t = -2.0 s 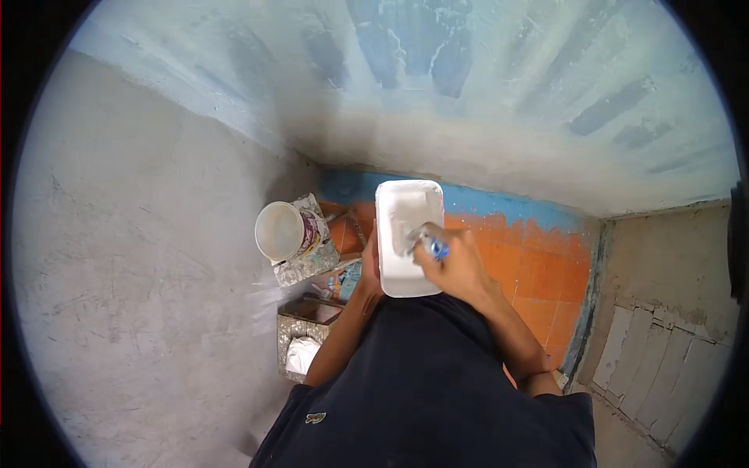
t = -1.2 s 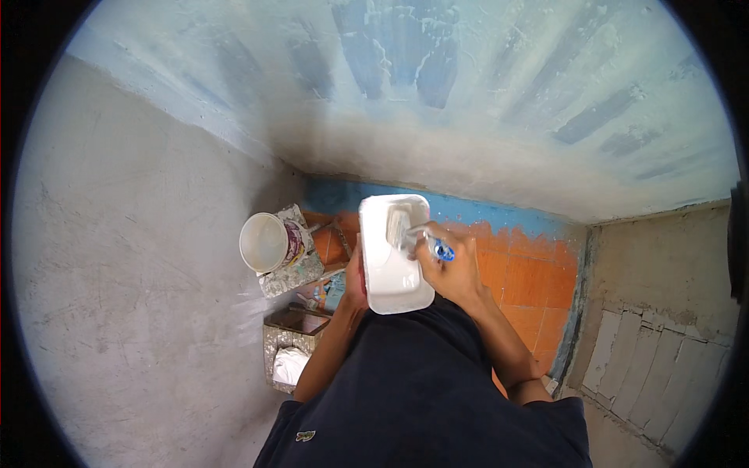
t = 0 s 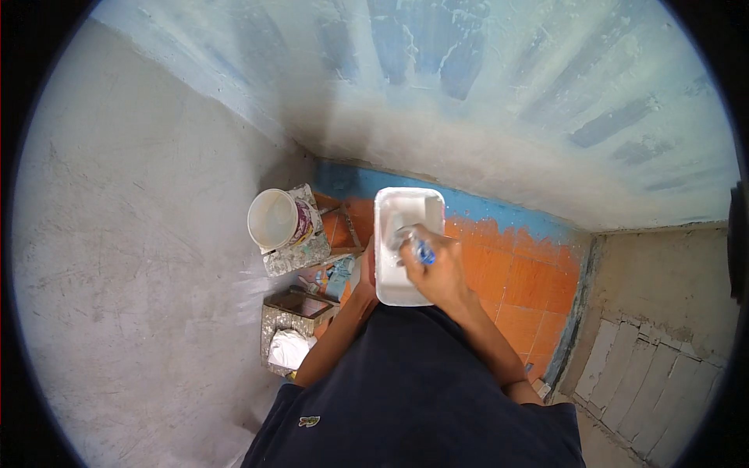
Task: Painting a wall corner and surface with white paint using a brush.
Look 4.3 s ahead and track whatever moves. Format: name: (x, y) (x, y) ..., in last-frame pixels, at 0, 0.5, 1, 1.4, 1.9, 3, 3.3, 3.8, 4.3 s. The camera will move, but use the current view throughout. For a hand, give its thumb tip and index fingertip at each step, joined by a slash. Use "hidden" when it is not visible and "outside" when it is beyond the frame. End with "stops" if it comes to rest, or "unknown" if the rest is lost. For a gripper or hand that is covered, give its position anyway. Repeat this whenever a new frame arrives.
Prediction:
white rectangular paint tub: (408, 246) (402, 242) (401, 242) (406, 240) (406, 246) (413, 231) (413, 231) (394, 232) (390, 237)
blue-handled paintbrush: (408, 238) (414, 246) (441, 247) (447, 243) (438, 240) (435, 224) (444, 211) (456, 220) (436, 236)
left hand: (374, 235)/(399, 225) (367, 228)/(399, 218) (363, 231)/(393, 215) (366, 222)/(401, 213) (365, 221)/(405, 215) (380, 214)/(426, 213) (375, 217)/(412, 208) (353, 218)/(389, 210) (357, 224)/(391, 218)
right hand: (406, 243)/(405, 242) (414, 248)/(413, 248) (476, 243)/(463, 245) (476, 245)/(463, 245) (464, 219)/(446, 230) (449, 221)/(440, 220) (471, 211)/(457, 207) (495, 222)/(473, 219) (471, 235)/(448, 239)

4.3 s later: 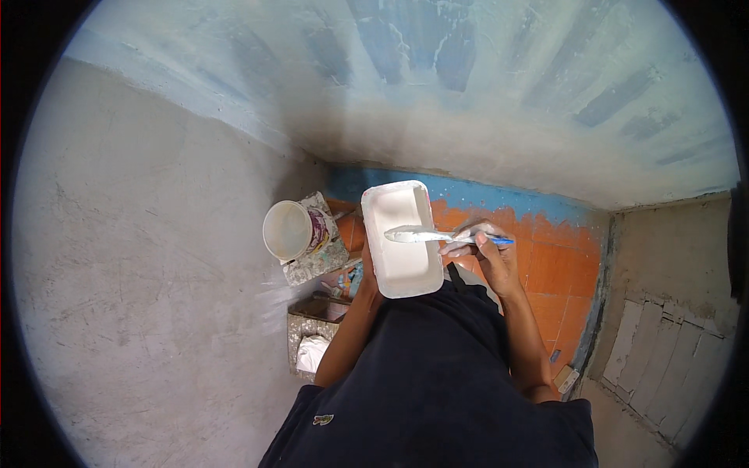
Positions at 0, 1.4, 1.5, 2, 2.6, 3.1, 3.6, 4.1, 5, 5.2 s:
white rectangular paint tub: (403, 239) (423, 216) (421, 216) (358, 219) (262, 232) (227, 238) (220, 229) (230, 238) (222, 220) (223, 215)
blue-handled paintbrush: (446, 236) (441, 221) (443, 214) (416, 202) (282, 165) (247, 152) (161, 55) (177, 74) (186, 75) (129, 46)
left hand: (368, 229)/(402, 220) (380, 201)/(428, 192) (382, 201)/(430, 192) (323, 223)/(351, 203) (239, 240)/(254, 217) (210, 245)/(220, 225) (204, 239)/(216, 216) (213, 251)/(225, 225) (206, 239)/(220, 208) (206, 239)/(220, 208)
right hand: (480, 232)/(458, 238) (471, 216)/(457, 214) (473, 213)/(457, 207) (458, 187)/(439, 188) (305, 167)/(294, 164) (253, 165)/(255, 158) (170, 58)/(165, 49) (182, 72)/(175, 66) (197, 71)/(182, 70) (138, 37)/(128, 40)

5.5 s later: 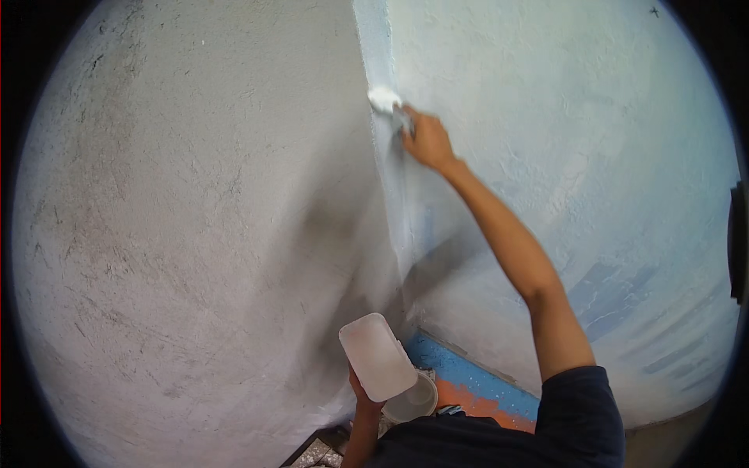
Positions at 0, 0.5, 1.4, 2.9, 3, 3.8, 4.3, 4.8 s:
white rectangular paint tub: (378, 357) (380, 357) (370, 365) (368, 374) (370, 374) (376, 370) stops
blue-handled paintbrush: (394, 109) (406, 150) (402, 92) (405, 151) (406, 115) (403, 133) (406, 186) (411, 219)
left hand: (345, 360)/(372, 340) (354, 363)/(381, 342) (345, 367)/(377, 344) (341, 375)/(372, 353) (343, 375)/(374, 352) (348, 370)/(379, 349) stops
right hand: (408, 132)/(398, 106) (424, 157)/(410, 142) (422, 124)/(406, 107) (419, 161)/(407, 147) (420, 133)/(409, 114) (415, 142)/(408, 136) (415, 192)/(419, 188) (423, 230)/(421, 226)

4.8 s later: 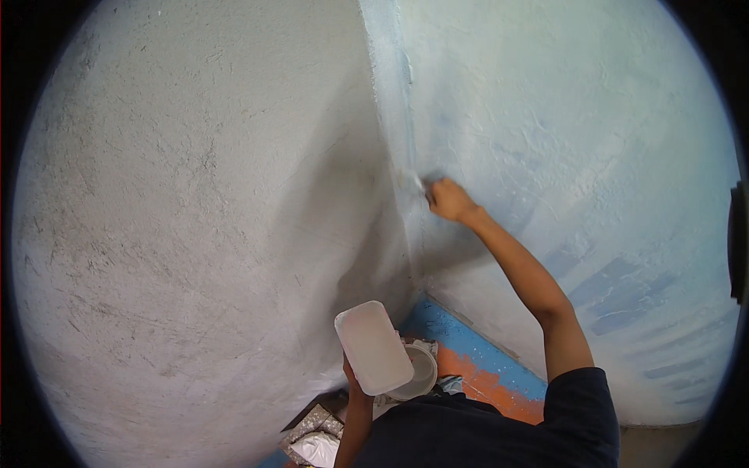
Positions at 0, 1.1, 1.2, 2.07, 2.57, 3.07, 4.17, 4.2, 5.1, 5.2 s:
white rectangular paint tub: (374, 347) (375, 349) (377, 348) (381, 352) hidden hidden hidden hidden (363, 357) (360, 357)
blue-handled paintbrush: (418, 185) (403, 106) (409, 117) (421, 205) (410, 81) (424, 183) (392, 13) (399, 7) (416, 10) (408, 39)
right hand: (431, 199)/(428, 194) (416, 122)/(418, 121) (420, 138)/(419, 135) (435, 210)/(432, 205) (430, 118)/(413, 92) (439, 194)/(431, 187) (421, 52)/(409, 35) (417, 31)/(400, 9) (425, 32)/(418, 7) (421, 58)/(416, 36)

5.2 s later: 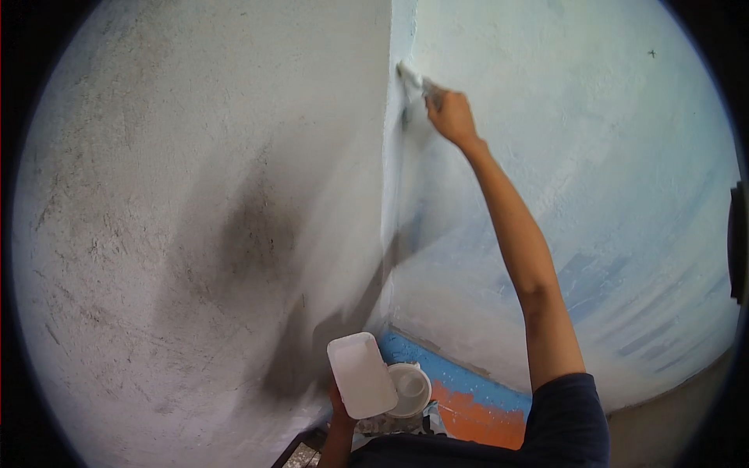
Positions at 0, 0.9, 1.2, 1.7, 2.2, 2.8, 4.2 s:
white rectangular paint tub: (362, 376) (364, 375) (376, 370) (380, 370) (383, 377) (377, 376) (409, 383)
blue-handled paintbrush: (419, 84) (407, 164) (411, 214) (405, 165) (414, 122) (405, 157) (463, 384)
left hand: (330, 380)/(359, 361) (338, 371)/(369, 361) (351, 366)/(379, 355) (358, 366)/(384, 352) (358, 380)/(380, 364) (349, 378)/(370, 361) (385, 369)/(413, 366)
right hand: (428, 101)/(425, 82) (418, 187)/(414, 157) (420, 228)/(420, 224) (411, 186)/(412, 164) (422, 141)/(420, 133) (416, 171)/(409, 159) (467, 395)/(469, 372)

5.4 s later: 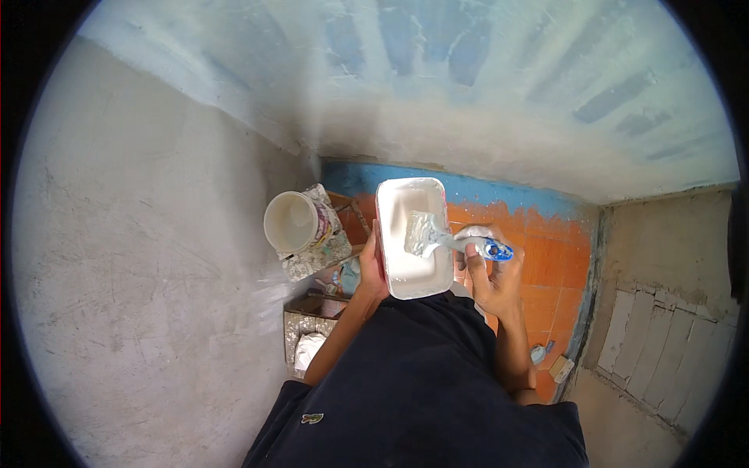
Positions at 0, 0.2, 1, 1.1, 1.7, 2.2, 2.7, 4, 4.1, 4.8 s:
white rectangular paint tub: (414, 238) (435, 246) (432, 254) (434, 257) (436, 270) (423, 279) (431, 278) (456, 263) (460, 262) (456, 271)
blue-handled paintbrush: (452, 242) (455, 257) (470, 262) (468, 270) (457, 282) (448, 286) (474, 280) (507, 275) (517, 269) (503, 284)
left hand: (373, 223)/(401, 212) (399, 232)/(427, 222) (391, 244)/(420, 230) (392, 246)/(422, 232) (397, 260)/(425, 246) (381, 270)/(408, 251) (386, 265)/(416, 248) (417, 241)/(452, 231) (421, 242)/(454, 232) (424, 250)/(459, 242)
right hand: (466, 249)/(461, 237) (464, 267)/(462, 252) (477, 272)/(476, 259) (478, 275)/(478, 261) (466, 290)/(464, 276) (456, 292)/(455, 281) (477, 284)/(474, 281) (508, 278)/(503, 274) (523, 271)/(516, 264) (517, 290)/(506, 283)

